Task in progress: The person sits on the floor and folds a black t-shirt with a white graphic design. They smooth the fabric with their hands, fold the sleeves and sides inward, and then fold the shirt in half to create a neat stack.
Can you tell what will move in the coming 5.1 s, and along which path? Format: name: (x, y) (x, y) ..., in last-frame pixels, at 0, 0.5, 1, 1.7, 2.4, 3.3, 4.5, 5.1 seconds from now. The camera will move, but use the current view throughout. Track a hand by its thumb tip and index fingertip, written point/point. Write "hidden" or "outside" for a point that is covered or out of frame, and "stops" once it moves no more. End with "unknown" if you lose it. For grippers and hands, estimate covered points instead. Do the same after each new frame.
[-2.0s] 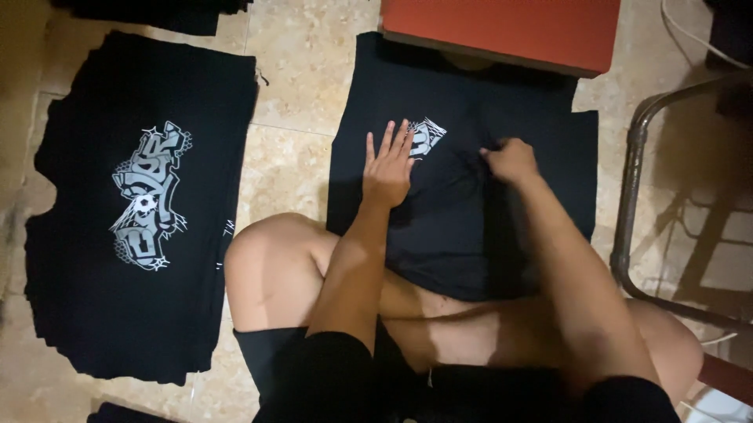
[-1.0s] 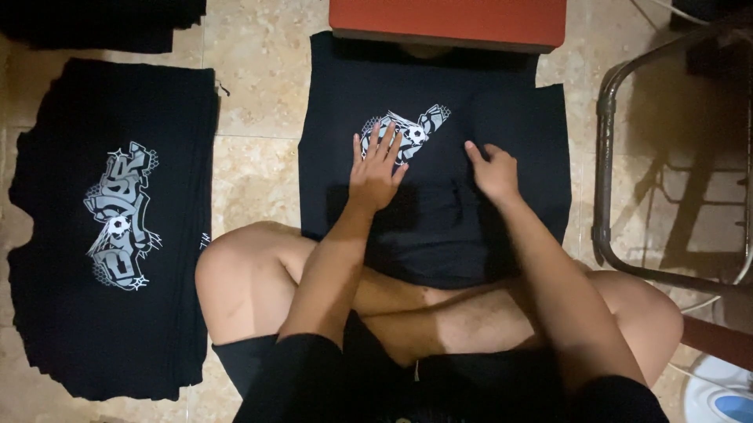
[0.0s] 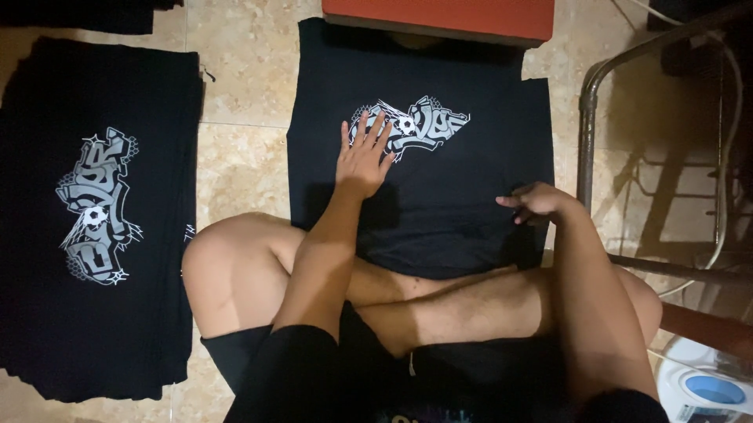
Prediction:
black t-shirt with white graphic: (418, 149) (418, 149) (416, 148) (416, 150) (421, 155) (423, 156) (429, 172) (446, 131)
plain black fabric strip: hidden hidden (521, 171) (546, 177) (567, 218) stops
left hand: (394, 151)/(391, 121) (381, 141)/(367, 109) (382, 141)/(367, 109) (380, 144)/(366, 111) (404, 163)/(403, 129) (375, 152)/(361, 121) (283, 105)/(262, 90) (226, 67)/(226, 52)
right hand: (495, 198)/(509, 197) (490, 139)/(507, 141) (515, 178)/(528, 192) (487, 184)/(475, 165) (418, 162)/(421, 127) (501, 146)/(529, 137) (606, 153)/(614, 142) (690, 128)/(736, 84)

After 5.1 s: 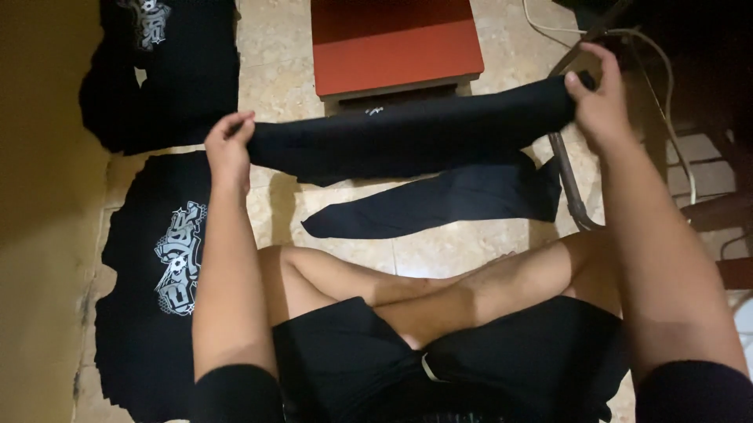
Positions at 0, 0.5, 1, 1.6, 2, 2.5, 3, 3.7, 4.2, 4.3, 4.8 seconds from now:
black t-shirt with white graphic: (406, 135) (420, 116) (396, 185) (404, 179) (390, 178) (389, 177) (389, 177) (389, 177) (389, 177) (395, 171) (406, 159)
plain black fabric strip: (441, 202) (441, 202) (527, 175) (559, 162) (582, 128) (453, 129) (583, 95) (544, 156) stops
left hand: (252, 122)/(251, 113) (221, 122)/(210, 102) (307, 215)/(297, 197) (431, 230)/(423, 196) (430, 231)/(413, 195) (481, 173)/(483, 184) (606, 101)/(582, 111) (517, 199)/(518, 181) (423, 191)/(429, 179) (389, 190)/(388, 172) (356, 174)/(335, 154)
right hand: (572, 80)/(585, 42) (630, 68)/(642, 41) (524, 207)/(518, 164) (603, 173)/(591, 167) (635, 120)/(626, 109) (483, 169)/(463, 107) (582, 140)/(580, 112) (536, 175)/(545, 152) (493, 168)/(490, 153) (457, 174)/(453, 157) (472, 155)/(491, 141)

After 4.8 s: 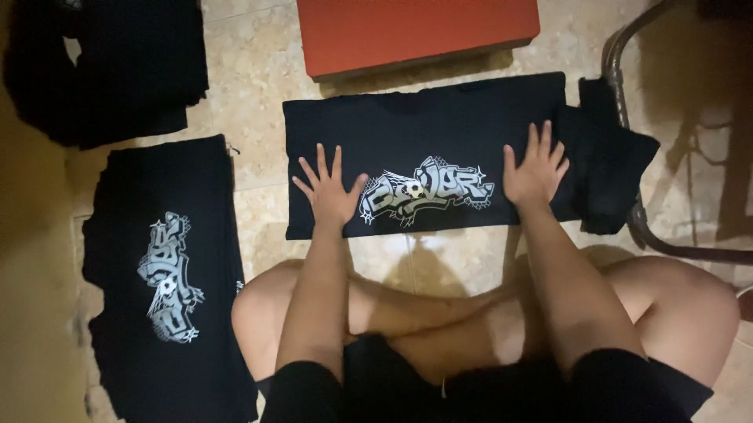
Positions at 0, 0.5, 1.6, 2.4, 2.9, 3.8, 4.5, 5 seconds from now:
black t-shirt with white graphic: (426, 156) (425, 163) (422, 167) (422, 172) (417, 172) (421, 158) (427, 150) (419, 156)
left hand: (364, 176)/(337, 150) (343, 180)/(320, 163) (316, 217)/(297, 220) (337, 129)/(325, 123) (309, 128)/(296, 136) (383, 145)/(356, 110) (370, 164)/(369, 137) (397, 166)/(391, 138)
right hand: (508, 148)/(533, 127) (524, 143)/(539, 131) (554, 198)/(562, 190) (482, 107)/(482, 100) (489, 97)/(495, 92) (445, 110)/(465, 79) (451, 99)/(471, 71) (403, 162)/(408, 129)

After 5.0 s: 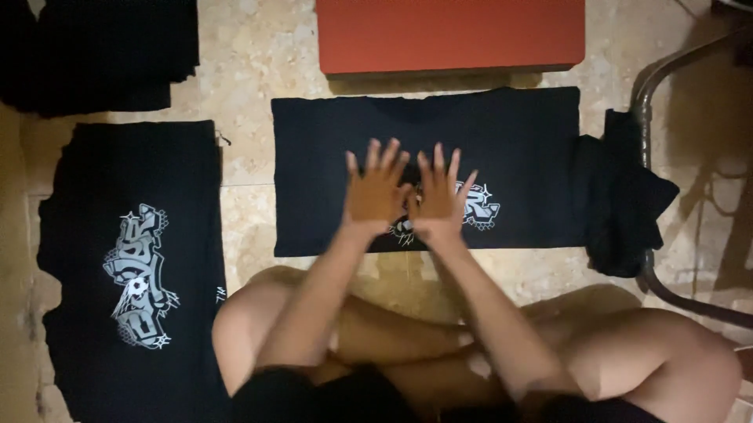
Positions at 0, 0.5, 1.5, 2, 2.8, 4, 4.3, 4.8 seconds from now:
left hand: (407, 184)/(403, 153) (385, 186)/(386, 160) (410, 220)/(391, 187) (401, 210)/(388, 179) stops
right hand: (414, 181)/(424, 146) (533, 174)/(565, 154) (421, 217)/(440, 189) (407, 215)/(405, 194) (409, 215)/(408, 194) (451, 193)/(461, 168) (442, 196)/(446, 172) (468, 187)/(486, 165)

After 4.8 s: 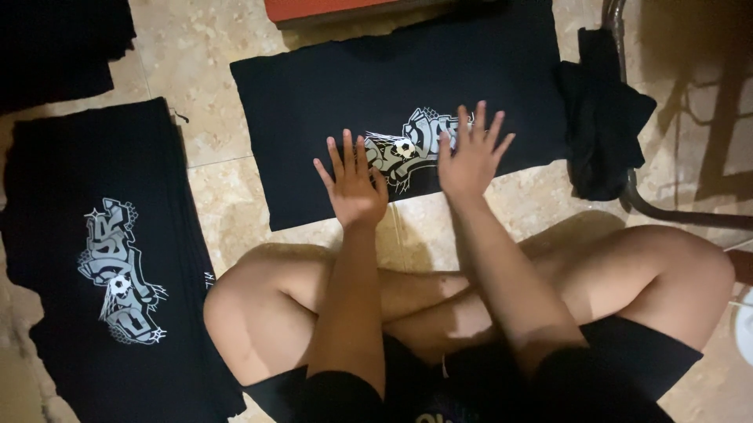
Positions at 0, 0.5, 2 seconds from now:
right hand: (444, 132)/(460, 107) (487, 124)/(507, 103) (494, 141)/(510, 121)

